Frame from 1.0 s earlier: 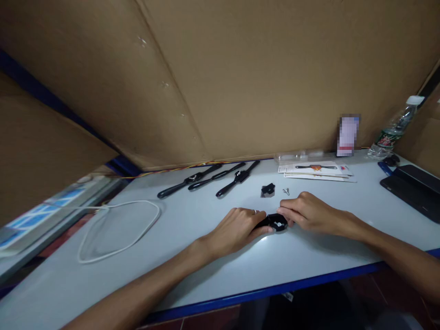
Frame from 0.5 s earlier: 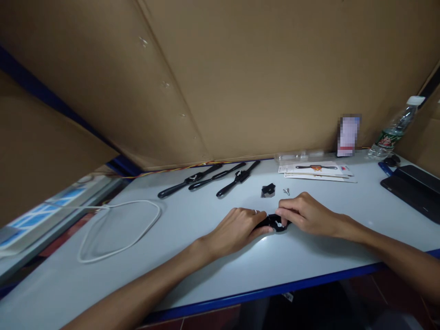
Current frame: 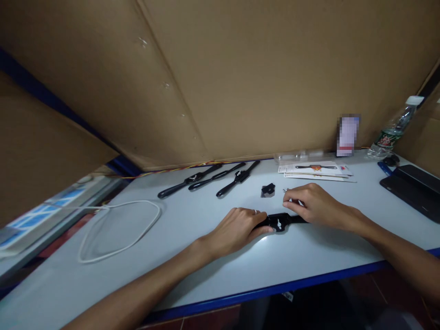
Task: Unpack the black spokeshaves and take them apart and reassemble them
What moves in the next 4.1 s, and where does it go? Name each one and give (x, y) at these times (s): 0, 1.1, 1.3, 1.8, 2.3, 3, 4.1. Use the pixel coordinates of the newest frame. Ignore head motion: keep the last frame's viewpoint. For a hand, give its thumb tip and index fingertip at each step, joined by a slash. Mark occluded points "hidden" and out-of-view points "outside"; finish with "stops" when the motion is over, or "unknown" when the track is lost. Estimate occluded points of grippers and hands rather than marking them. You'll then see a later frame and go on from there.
left hand: (275, 229)/(257, 229) (275, 229)/(257, 232) (274, 228)/(257, 231) (274, 228)/(258, 230) (275, 229)/(257, 231) (274, 230)/(258, 231) (271, 228)/(253, 221)
right hand: (285, 203)/(286, 210) (276, 226)/(286, 229) (278, 221)/(286, 230) (292, 206)/(296, 212) (289, 224)/(298, 226) (292, 223)/(296, 226) (285, 217)/(294, 222)

